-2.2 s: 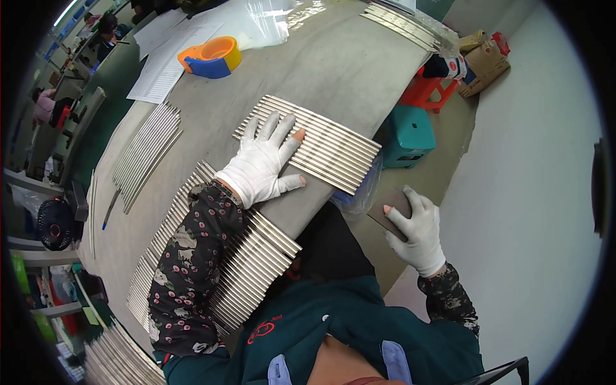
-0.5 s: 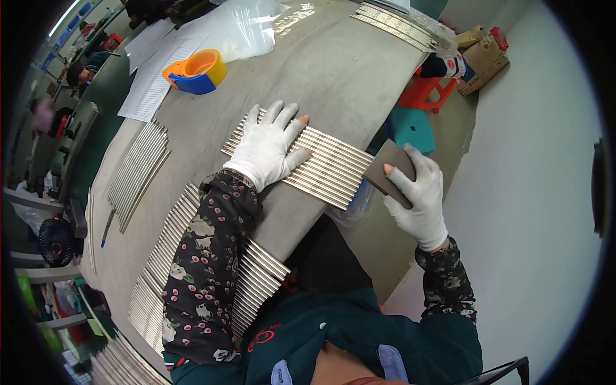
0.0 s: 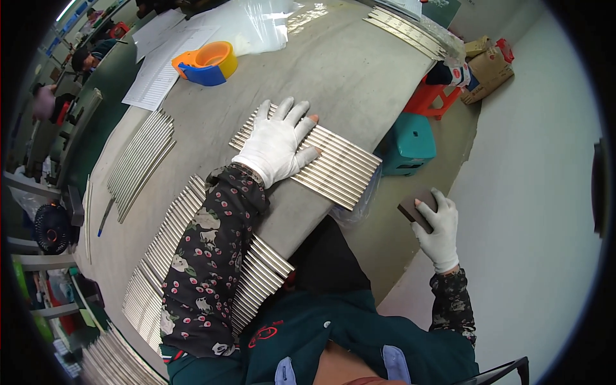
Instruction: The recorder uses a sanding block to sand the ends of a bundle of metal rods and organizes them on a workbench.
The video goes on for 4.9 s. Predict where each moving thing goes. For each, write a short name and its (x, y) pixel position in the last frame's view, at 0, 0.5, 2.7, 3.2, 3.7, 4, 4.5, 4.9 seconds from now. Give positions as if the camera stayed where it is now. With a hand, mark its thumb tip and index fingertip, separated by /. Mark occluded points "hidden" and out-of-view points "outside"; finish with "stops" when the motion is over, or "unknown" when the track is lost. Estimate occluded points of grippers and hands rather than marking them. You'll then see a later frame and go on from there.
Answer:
dark brown sanding block: (418, 210) (405, 208) (303, 85) (332, 79) (333, 85) (339, 87) stops
small bundle of metal rods: (308, 155) (303, 153) (305, 153) (302, 152) (283, 186) (283, 191) (263, 207) (270, 201)
wide row of metal rods: (207, 268) (207, 268) (207, 268) (207, 268) (207, 268) (207, 268) (172, 275) (175, 273)
left hand: (316, 151)/(310, 116) (367, 198)/(364, 148) (365, 199)/(349, 157) (364, 200)/(354, 148) (314, 252)/(314, 208) (278, 228)/(279, 205) (284, 286)/(276, 246) (297, 301)/(286, 252)
right hand: (415, 224)/(416, 202) (407, 223)/(407, 200) (305, 103)/(301, 82) (332, 97)/(329, 75) (338, 108)/(333, 74) (326, 171)/(321, 151) (299, 215)/(284, 186) (314, 206)/(293, 175)

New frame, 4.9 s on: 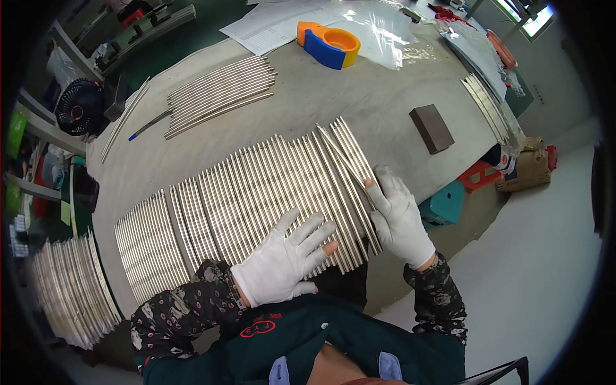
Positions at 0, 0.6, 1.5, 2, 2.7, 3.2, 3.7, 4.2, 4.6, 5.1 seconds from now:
small bundle of metal rods: (337, 193) (335, 193) (338, 196) (331, 191) (335, 185) (344, 180) (345, 180) (348, 179) stops
wide row of metal rods: (217, 217) (217, 225) (217, 227) stops
left hand: (314, 293)/(330, 244) (327, 300)/(344, 254) (349, 288)/(349, 239) (350, 265)/(347, 217) (352, 276)/(364, 237) (358, 272)/(374, 232) (359, 270)/(382, 235) (364, 266)/(388, 229) (370, 262)/(393, 226) (350, 281)/(372, 247)
right hand: (370, 215)/(368, 180) (370, 222)/(369, 189) (365, 257)/(378, 195) (355, 262)/(356, 202) (355, 247)/(364, 204) (372, 247)/(384, 200) (380, 240)/(392, 200) (387, 233)/(397, 198) (391, 226)/(397, 198) (402, 219)/(401, 199)

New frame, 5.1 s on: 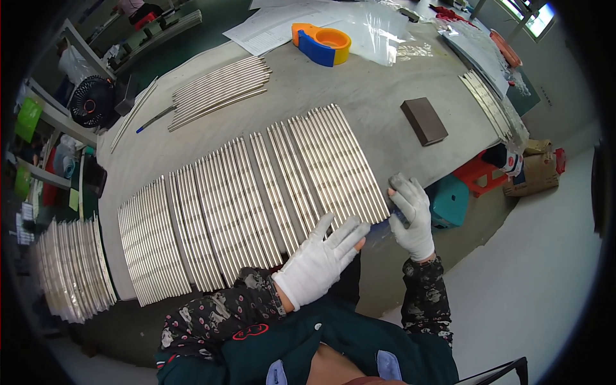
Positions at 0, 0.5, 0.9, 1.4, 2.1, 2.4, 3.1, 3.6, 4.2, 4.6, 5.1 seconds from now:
left hand: (339, 274)/(361, 239) (341, 271)/(363, 234) (346, 270)/(371, 231) (299, 281)/(323, 242) (337, 303)/(353, 282) (326, 303)/(334, 288) (303, 286)/(314, 247) (305, 284)/(318, 246) (306, 283)/(316, 246) (309, 284)/(318, 258) (243, 279)/(242, 265)
right hand: (395, 213)/(391, 191) (395, 212)/(391, 191) (395, 212)/(391, 190) (394, 210)/(390, 189) (388, 221)/(389, 184) (335, 245)/(340, 199) (328, 256)/(326, 221) (333, 233)/(316, 206) (319, 242)/(314, 218) (315, 254)/(317, 232) (330, 293)/(332, 267)

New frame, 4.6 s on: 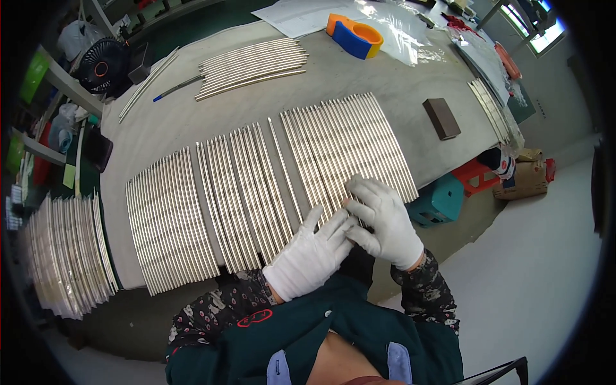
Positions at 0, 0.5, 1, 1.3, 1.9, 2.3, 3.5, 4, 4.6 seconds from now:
small bundle of metal rods: (375, 154) (380, 155) (377, 151) (368, 152) (370, 152) (371, 154) (357, 157) stops
left hand: (338, 264)/(350, 236) (277, 258)/(282, 242) (210, 254)/(193, 227) (254, 276)/(238, 232) (302, 275)/(301, 229) (279, 278)/(282, 237) (127, 265)/(124, 234) stops
right hand: (352, 231)/(355, 210) (369, 268)/(375, 241) (342, 238)/(356, 186) (310, 264)/(303, 212) (333, 248)/(325, 209) (355, 225)/(359, 177) (328, 233)/(334, 181) (332, 252)/(328, 207) (343, 234)/(336, 204)

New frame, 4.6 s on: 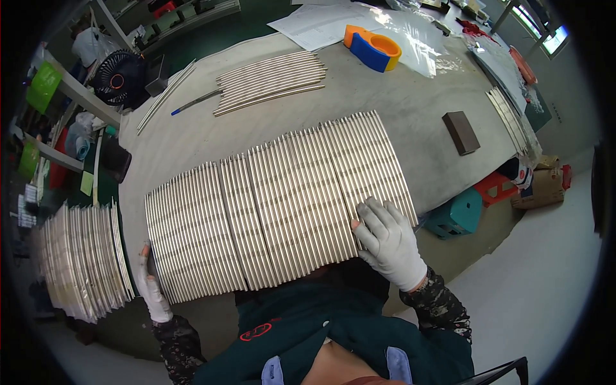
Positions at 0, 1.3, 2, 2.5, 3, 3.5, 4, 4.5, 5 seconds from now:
single metal rod: hidden (338, 179) (280, 101) (271, 117) (274, 120) (275, 120) (275, 120) (276, 122) (270, 102)
left hand: (146, 277)/(146, 244) (214, 238)/(218, 212) (241, 120)/(241, 118) (234, 146)/(221, 117) (241, 167)/(220, 133) unknown
right hand: (361, 251)/(355, 222) (342, 258)/(343, 247) (426, 153)/(429, 136) stops

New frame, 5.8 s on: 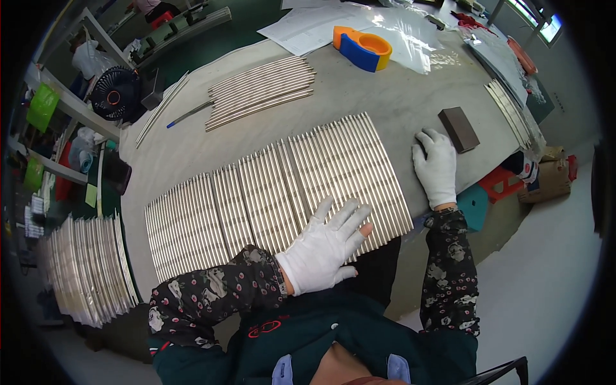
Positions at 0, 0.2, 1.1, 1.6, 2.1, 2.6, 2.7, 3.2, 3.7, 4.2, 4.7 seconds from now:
left hand: (354, 272)/(366, 224) (355, 266)/(368, 222) (374, 253)/(389, 214) (326, 299)/(351, 248) (151, 249)/(134, 227) (110, 187)/(110, 173) (108, 180)/(109, 163) (114, 175)/(119, 155) (117, 168)/(121, 153) (117, 169)/(119, 153) (115, 174)/(120, 152)
right hand: (417, 145)/(420, 135) (416, 145)/(419, 135) (412, 146)/(417, 135) (413, 145)/(417, 135) (424, 148)/(425, 134) (440, 156)/(440, 141) (443, 158)/(443, 143) (453, 165)/(452, 148) (452, 166)/(452, 150) (456, 163)/(455, 147) (456, 162)/(456, 147)

